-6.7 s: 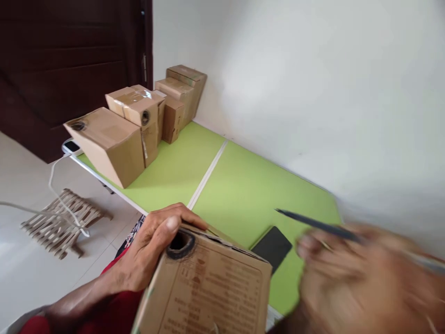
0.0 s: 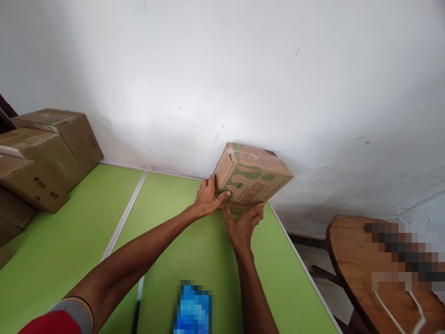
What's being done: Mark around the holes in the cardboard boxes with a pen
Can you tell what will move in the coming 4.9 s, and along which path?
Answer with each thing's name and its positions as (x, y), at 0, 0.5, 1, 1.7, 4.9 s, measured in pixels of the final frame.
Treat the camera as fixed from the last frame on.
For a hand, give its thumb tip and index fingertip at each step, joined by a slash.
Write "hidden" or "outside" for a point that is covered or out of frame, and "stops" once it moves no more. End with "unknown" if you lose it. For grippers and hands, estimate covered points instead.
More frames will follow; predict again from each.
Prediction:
green-printed cardboard box: (250, 178) (231, 172) (197, 211) hidden hidden
left hand: (233, 192)/(214, 173) (221, 195)/(209, 180) outside outside unknown

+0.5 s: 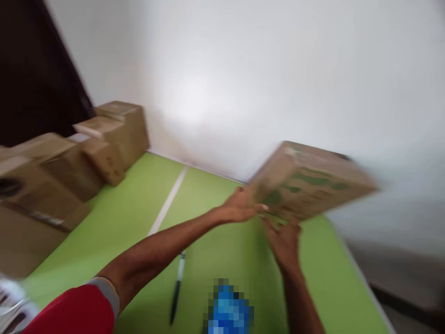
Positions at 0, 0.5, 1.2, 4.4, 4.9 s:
green-printed cardboard box: (309, 184) (280, 222) hidden hidden hidden
plain cardboard box with hole: (31, 223) (31, 223) (17, 226) outside outside
left hand: (280, 207)/(260, 186) outside/(1, 190) outside unknown

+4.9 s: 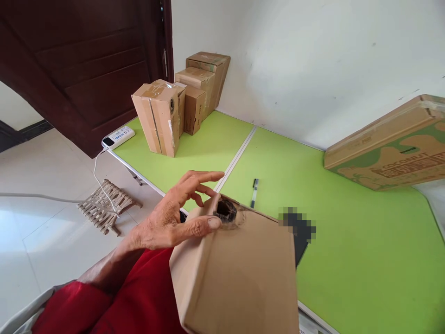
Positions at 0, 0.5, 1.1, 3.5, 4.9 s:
black and clear pen: (254, 193) (254, 193) (249, 191) (317, 242) (251, 196)
plain cardboard box with hole: (238, 271) (193, 261) (215, 260) (233, 270) (226, 280)
left hand: (222, 223)/(228, 182) (195, 191)/(190, 207) (215, 192)/(212, 211) (230, 198)/(236, 223) (224, 202)/(236, 219)

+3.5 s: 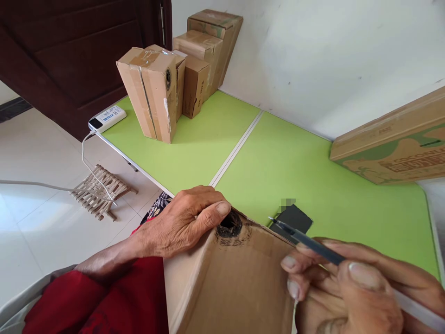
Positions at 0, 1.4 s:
black and clear pen: (344, 263) (259, 196)
plain cardboard box with hole: (233, 283) (223, 291)
right hand: (341, 243)/(330, 242) (299, 241)/(235, 221)

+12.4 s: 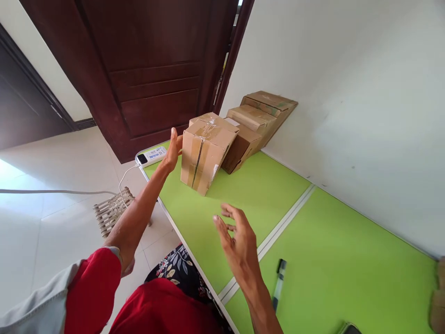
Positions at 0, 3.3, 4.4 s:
taped cardboard box with hole: (205, 155) outside outside
left hand: (174, 126)/(185, 127) (231, 246)/(245, 266) outside/(268, 250)

